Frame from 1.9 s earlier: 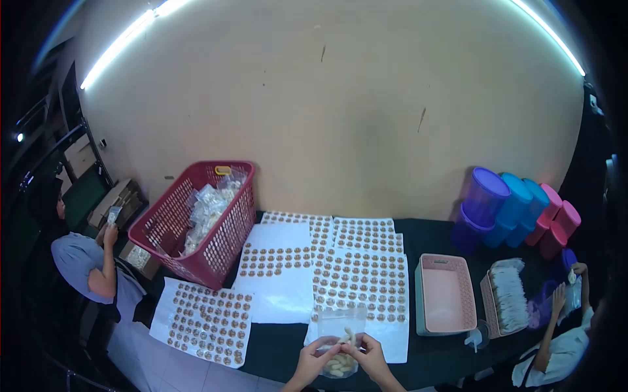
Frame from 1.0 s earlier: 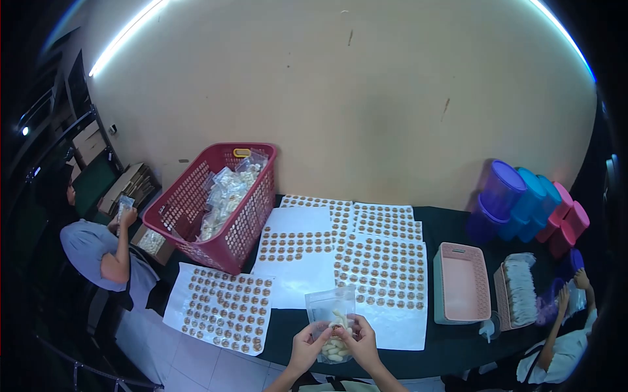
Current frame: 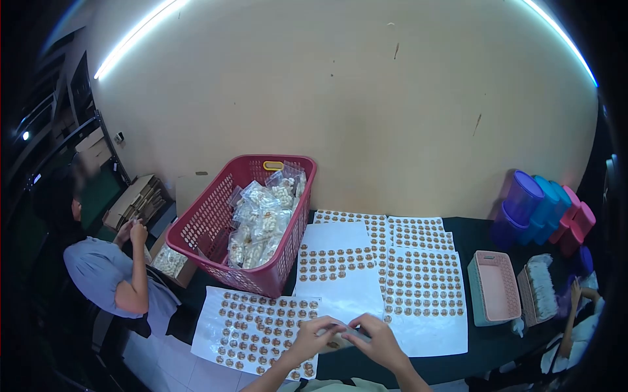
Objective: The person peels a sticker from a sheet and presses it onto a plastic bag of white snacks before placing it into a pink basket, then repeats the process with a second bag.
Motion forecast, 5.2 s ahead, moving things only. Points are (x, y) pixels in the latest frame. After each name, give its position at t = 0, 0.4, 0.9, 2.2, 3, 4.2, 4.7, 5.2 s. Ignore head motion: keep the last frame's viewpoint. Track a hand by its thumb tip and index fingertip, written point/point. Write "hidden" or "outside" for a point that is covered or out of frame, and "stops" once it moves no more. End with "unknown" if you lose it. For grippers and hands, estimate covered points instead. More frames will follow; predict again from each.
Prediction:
clear plastic bag of white snacks: (339, 337) (313, 332) (307, 336) (329, 332) (236, 331) (311, 347) (342, 346) (405, 315)
left hand: (340, 329)/(343, 326) (306, 312)/(305, 313) (291, 320)/(287, 312) (317, 314)/(315, 316) (195, 311)/(206, 317) (292, 317)/(296, 330) (348, 311)/(362, 315) (410, 331)/(409, 327)
right hand: (349, 333)/(357, 323) (316, 341)/(327, 344) (309, 353)/(306, 355) (328, 347)/(338, 351) (381, 322)/(385, 322) (315, 374)/(307, 351) (361, 368)/(356, 350) (419, 334)/(421, 327)

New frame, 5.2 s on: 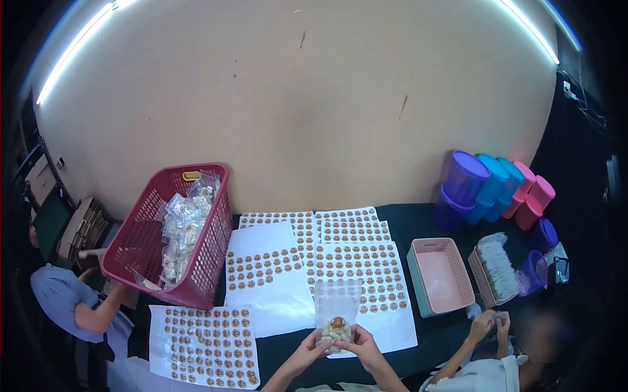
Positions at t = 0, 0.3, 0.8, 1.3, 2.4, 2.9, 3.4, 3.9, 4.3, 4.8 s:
clear plastic bag of white snacks: (338, 317) (340, 327) (332, 324) (226, 244) (155, 276) stops
clear plastic bag of white snacks: hidden (458, 302) (458, 302) (458, 302) (446, 291) (449, 290) (421, 317) (392, 344) (340, 336) (305, 332)
left hand: (328, 340)/(331, 334) (340, 355)/(339, 347) (329, 355)/(325, 349) (228, 285)/(232, 282) (346, 344)/(341, 330) (347, 347)/(340, 331) (367, 325)/(380, 324) (362, 352)/(360, 345) (321, 347)/(322, 339) (294, 345)/(300, 338)
right hand: (339, 343)/(342, 335) (348, 352)/(352, 346) (340, 358)/(340, 360) (372, 329)/(367, 324) (433, 307)/(440, 291) (436, 298)/(444, 287) (401, 332)/(406, 316) (378, 358)/(377, 352) (345, 348)/(345, 338) (317, 345)/(314, 345)

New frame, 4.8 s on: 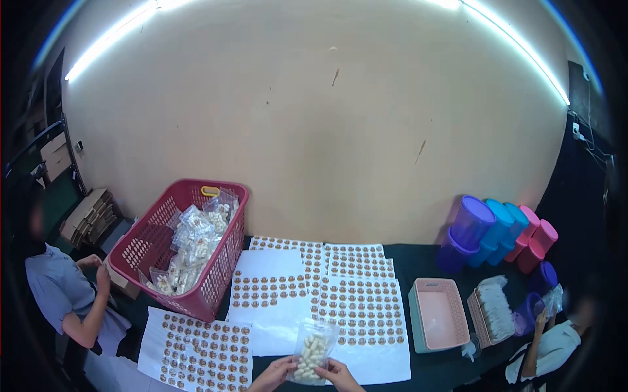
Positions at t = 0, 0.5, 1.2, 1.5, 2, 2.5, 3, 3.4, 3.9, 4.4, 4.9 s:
clear plastic bag of white snacks: (314, 353) (271, 338) (233, 335) (233, 335) (237, 340) (255, 340) (263, 340) (262, 342) (264, 342) (284, 351) (279, 352)
round brown sticker: hidden hidden (325, 346) (327, 347) (331, 352) (287, 351) (274, 346) (272, 348) (274, 346) (291, 357) (284, 356)
left hand: (295, 365)/(300, 360) (271, 343)/(275, 339) (234, 334)/(242, 336) (236, 333)/(244, 334) (240, 339)/(247, 338) (261, 347)/(264, 336) (264, 346)/(271, 337) (265, 349)/(269, 338) (272, 352)/(272, 339) (284, 359)/(289, 348) (278, 350)/(286, 346)
right hand: (317, 368)/(315, 367) (313, 347)/(310, 345) (323, 348)/(324, 347) (328, 348)/(327, 347) (333, 351)/(332, 347) (294, 349)/(292, 344) (279, 348)/(286, 340) (279, 351)/(285, 342) (284, 354)/(295, 339) (295, 352)/(302, 343) (290, 354)/(297, 341)

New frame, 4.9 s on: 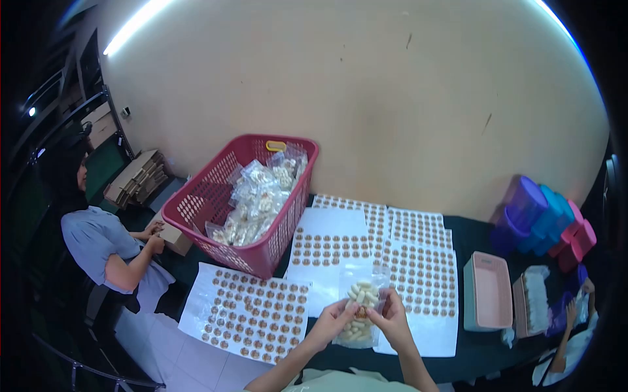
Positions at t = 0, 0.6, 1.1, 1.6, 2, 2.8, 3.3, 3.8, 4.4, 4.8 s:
clear plastic bag of white snacks: (361, 306) (363, 311) (345, 323) (348, 332) (333, 326) (345, 319) (346, 309) (358, 306) (355, 299) (352, 299)
round brown sticker: (360, 313) (363, 319) (348, 327) (349, 335) (335, 332) (346, 322) (349, 315) (361, 311) (356, 305) (352, 303)
left hand: (356, 305)/(362, 302) (364, 319)/(366, 309) (346, 335)/(349, 324) (347, 336)/(351, 332) (330, 332)/(335, 328) (344, 320)/(346, 316) (345, 317)/(342, 310) (354, 309)/(355, 304) (355, 305)/(354, 296) (348, 304)/(349, 296)
right hand: (368, 311)/(375, 296) (364, 324)/(376, 302) (351, 332)/(357, 316) (354, 336)/(361, 327) (342, 334)/(345, 321) (352, 319)/(359, 309) (353, 309)/(356, 302) (367, 308)/(367, 300) (360, 306)/(366, 295) (356, 299)/(364, 295)

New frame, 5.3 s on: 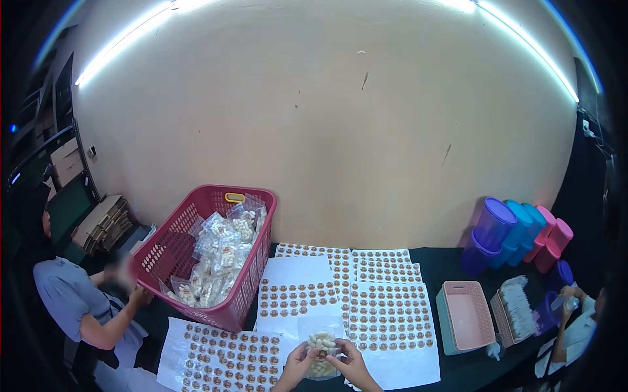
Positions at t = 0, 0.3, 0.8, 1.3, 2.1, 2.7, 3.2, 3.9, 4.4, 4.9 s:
clear plastic bag of white snacks: (322, 349) (320, 356) (336, 371) (334, 372) (422, 358) (408, 361) (367, 366) (300, 375) (307, 353) (300, 344)
round brown sticker: (322, 355) hidden hidden hidden hidden hidden hidden (303, 378) (296, 360) (289, 347)
left hand: (316, 349)/(318, 345) (309, 350)/(314, 349) (331, 367)/(334, 364) (347, 361)/(347, 366) (426, 377)/(422, 364) (426, 358)/(426, 355) (381, 353)/(382, 359) (292, 349)/(292, 355) (284, 352)/(293, 346) (283, 370)/(288, 359)
right hand: (326, 358)/(333, 345) (326, 369)/(327, 357) (341, 369)/(350, 369) (358, 380)/(357, 376) (434, 362)/(432, 363) (430, 356)/(433, 354) (403, 374)/(408, 375) outside/(307, 383) (296, 390)/(290, 388) (303, 376)/(299, 383)

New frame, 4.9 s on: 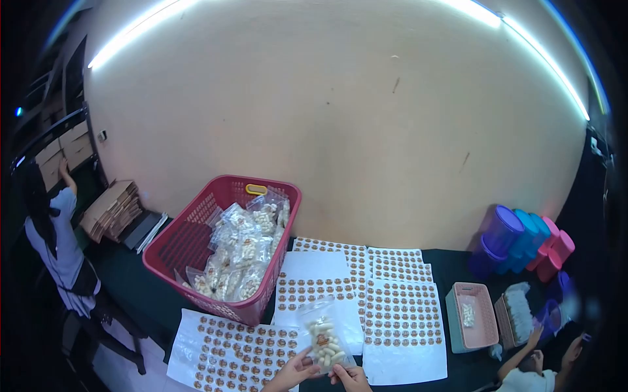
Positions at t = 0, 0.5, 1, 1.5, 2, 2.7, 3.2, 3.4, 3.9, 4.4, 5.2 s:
clear plastic bag of white snacks: (325, 338) (272, 299) (218, 287) stops
clear plastic bag of white snacks: (468, 313) (468, 313) (468, 313) (468, 313) (465, 314) (411, 359) (374, 356) (384, 350) (434, 333) (436, 331) (452, 339)
round brown sticker: hidden hidden hidden hidden (456, 338) (456, 338) (440, 344) (438, 344) (468, 333) (464, 333) (476, 343)
left hand: (317, 363)/(319, 352) (278, 326)/(279, 322) (282, 317)/(264, 302) (381, 388)/(375, 372) (383, 386)/(377, 373) (410, 369)/(409, 367) (384, 362)/(381, 357) (394, 357)/(387, 352) (444, 346)/(438, 338) (448, 344)/(439, 334) (460, 353)/(452, 342)
right hand: (335, 368)/(330, 375) (345, 375)/(342, 375) (398, 376)/(395, 378) (471, 336)/(470, 328) (461, 326)/(466, 324) (420, 377)/(416, 374) (433, 346)/(435, 344) (433, 344)/(435, 343) (456, 336)/(456, 329) (454, 334)/(455, 330) (467, 343)/(471, 340)

